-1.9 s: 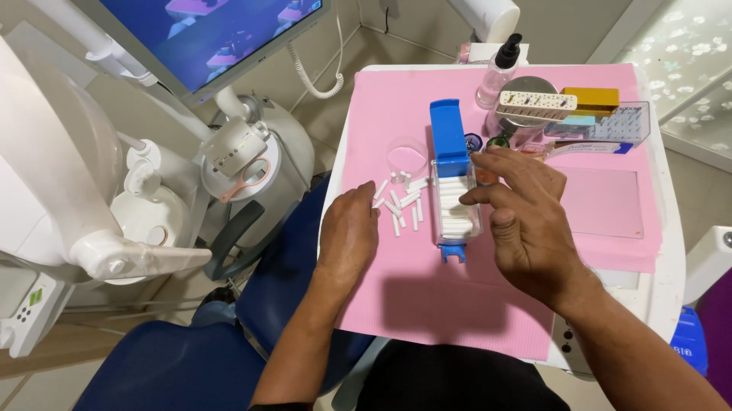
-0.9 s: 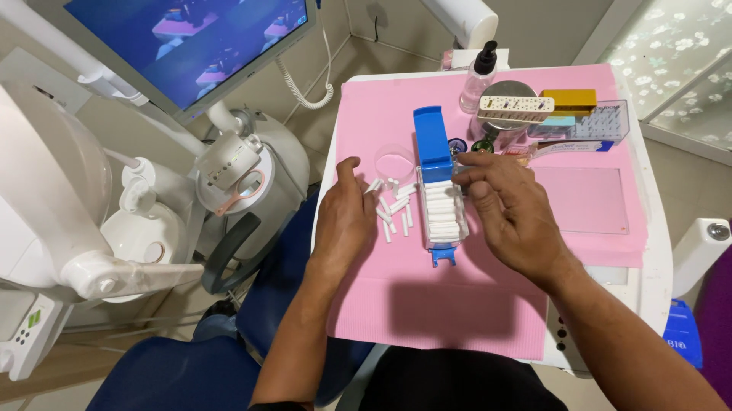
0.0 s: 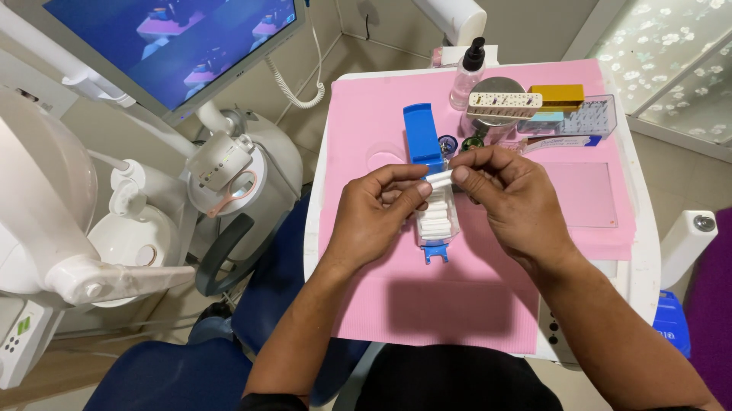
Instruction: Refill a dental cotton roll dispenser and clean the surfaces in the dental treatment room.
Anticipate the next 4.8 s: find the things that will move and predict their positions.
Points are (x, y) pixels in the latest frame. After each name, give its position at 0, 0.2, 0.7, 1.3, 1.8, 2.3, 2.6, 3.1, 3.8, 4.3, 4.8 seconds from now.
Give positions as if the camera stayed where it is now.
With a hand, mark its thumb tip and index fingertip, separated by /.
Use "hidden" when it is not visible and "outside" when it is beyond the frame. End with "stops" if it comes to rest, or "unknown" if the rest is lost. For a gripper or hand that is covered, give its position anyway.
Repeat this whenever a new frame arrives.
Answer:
white cotton roll: hidden hidden hidden hidden hidden hidden hidden (381, 181) (409, 203) (408, 204) (428, 189)
left hand: (426, 192)/(428, 175) (429, 188)/(433, 174) (423, 180)/(426, 172) (384, 151)/(379, 141) (365, 160)/(362, 151) (385, 190)/(377, 174) (389, 188)/(391, 174) (382, 184)/(381, 171) (404, 203)/(396, 187) (402, 210)/(396, 195) (378, 214)/(382, 204)
right hand: (459, 173)/(455, 165) (456, 176)/(452, 167) (447, 188)/(442, 170) (439, 189)/(435, 171) (449, 183)/(450, 171) (461, 193)/(467, 179) (459, 193)/(466, 181) (460, 193)/(468, 180) (423, 216)/(423, 199) (419, 217)/(419, 195) (436, 203)/(439, 184)

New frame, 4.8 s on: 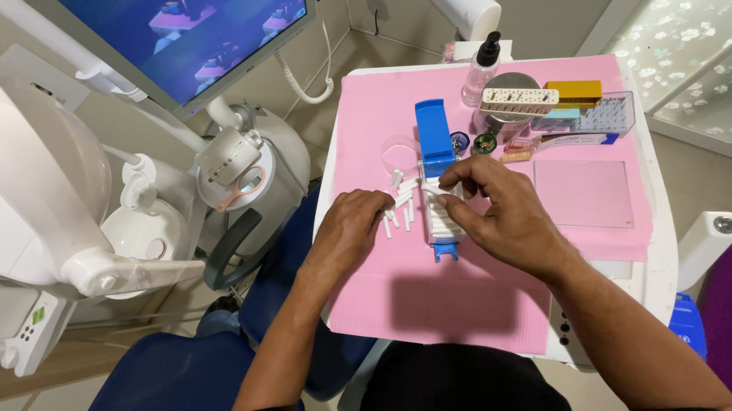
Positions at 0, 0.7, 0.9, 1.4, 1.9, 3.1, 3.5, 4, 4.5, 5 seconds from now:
white cotton roll: (436, 190) (441, 186) (442, 187) (441, 176) (447, 177) hidden hidden hidden hidden hidden
white cotton roll: hidden (385, 203) (407, 191) (432, 178) (437, 171) hidden hidden hidden hidden hidden
left hand: (385, 214)/(388, 205) (382, 210)/(388, 191) (408, 201)/(409, 178) (431, 189)/(435, 167) (437, 185)/(435, 171) (386, 190)/(377, 161) (399, 227)/(394, 180) (408, 233)/(404, 178) (414, 239)/(405, 182) (420, 240)/(420, 182)
right hand: (443, 204)/(446, 184) (449, 197)/(441, 182) (443, 197)/(439, 180) (442, 192)/(450, 177) (449, 189)/(452, 166) (513, 166)/(492, 144) (532, 212)/(491, 172) (526, 216)/(481, 172) (528, 216)/(484, 173) (513, 218)/(471, 178)

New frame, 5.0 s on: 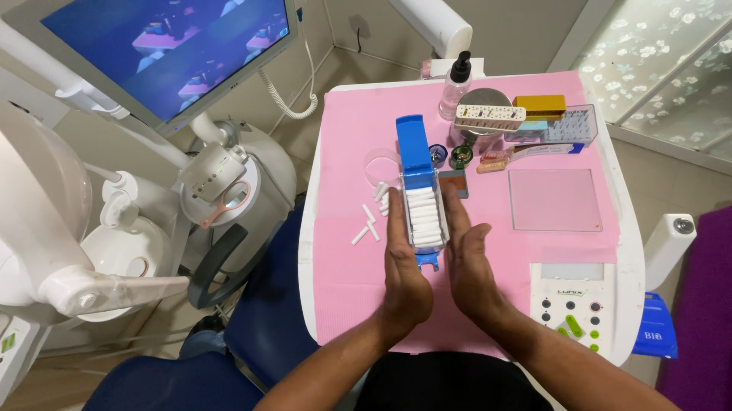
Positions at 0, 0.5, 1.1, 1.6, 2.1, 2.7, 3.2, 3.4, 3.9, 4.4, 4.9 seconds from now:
left hand: (397, 247)/(398, 191) (392, 241)/(394, 187) (367, 239)/(370, 187) (373, 237)/(371, 184) (403, 239)/(395, 182) (345, 207)/(341, 188) (358, 240)/(362, 222) (370, 243)/(381, 225) (369, 241)/(375, 234) (369, 249)/(370, 235) (366, 238)/(366, 224)
right hand: (485, 225)/(447, 188) (480, 218)/(445, 186) (441, 218)/(422, 207) (434, 219)/(413, 196) (475, 231)/(444, 184) (514, 213)/(472, 177) (521, 208)/(473, 185) (530, 204)/(477, 184) (531, 204)/(475, 188) stops

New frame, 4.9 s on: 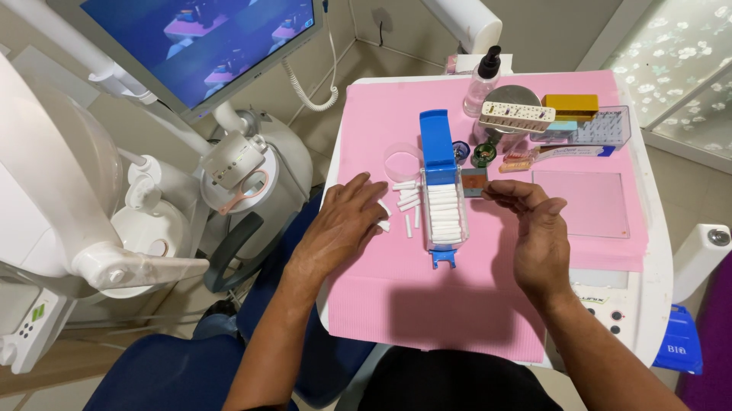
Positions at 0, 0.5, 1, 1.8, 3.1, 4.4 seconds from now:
small bunch of white cotton rolls: (383, 224) (385, 224) (386, 222) (436, 214) hidden hidden
left hand: (381, 231)/(382, 218) (379, 230)/(389, 216) (378, 230)/(390, 202) (425, 223)/(437, 198) (422, 267)/(416, 196) (430, 273)/(411, 193)
right hand: (558, 203)/(495, 188) (558, 203)/(493, 189) (555, 200)/(495, 188) (556, 199)/(496, 184) (447, 232)/(449, 213) (498, 233)/(473, 186)

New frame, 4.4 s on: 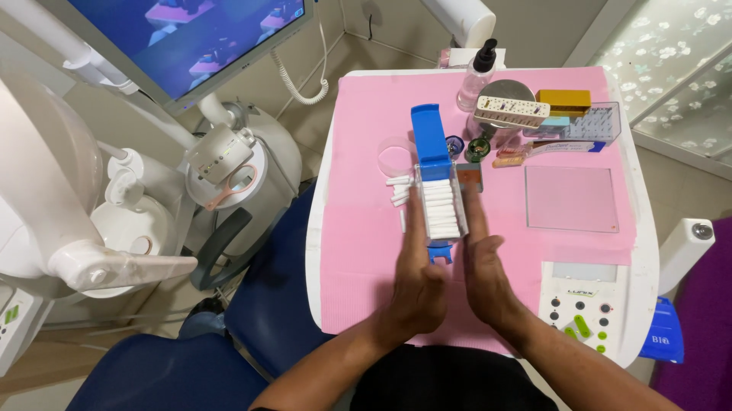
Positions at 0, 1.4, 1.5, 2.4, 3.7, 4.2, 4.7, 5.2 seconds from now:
white cotton roll: hidden (401, 179) (399, 174) (444, 183) (405, 160) (412, 164) stops
white cotton roll: hidden (400, 184) (402, 177) (447, 176) (434, 177) (450, 179) (446, 179) (434, 180)
left hand: (430, 271)/(411, 190) (393, 186)/(399, 170) (393, 184)/(398, 163) (434, 192)/(437, 169) (392, 167)/(391, 155) (399, 170)/(399, 156) (402, 169)/(401, 153) (404, 169)/(403, 151)
right hand: (498, 232)/(472, 185) (531, 206)/(485, 181) (486, 200)/(476, 178) (462, 186)/(457, 171) (449, 186)/(448, 174) (459, 188)/(457, 174) (457, 188)/(452, 174) (448, 190)/(442, 167)

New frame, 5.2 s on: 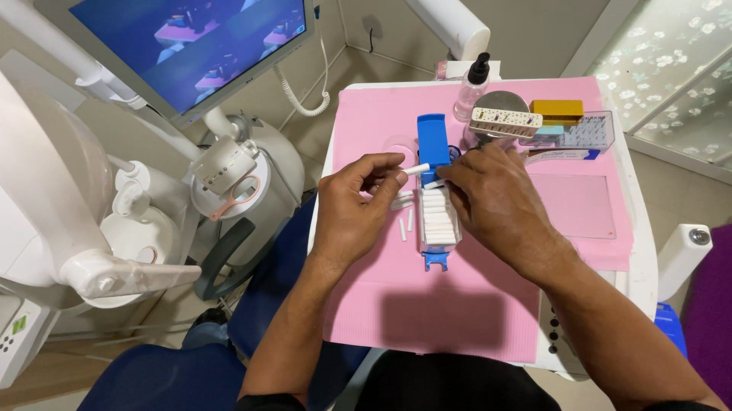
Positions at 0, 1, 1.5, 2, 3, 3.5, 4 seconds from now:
white cotton roll: (416, 169) (415, 166) (433, 186) stops
left hand: (403, 175)/(402, 158) (403, 173)/(399, 153) (429, 192)/(431, 166) (397, 200)/(398, 192) stops
right hand: (447, 195)/(441, 173) (448, 187)/(437, 166) (449, 193)/(449, 182) (445, 188)/(445, 177) (443, 199)/(444, 186) (449, 200)/(450, 186) (455, 195)/(459, 183)

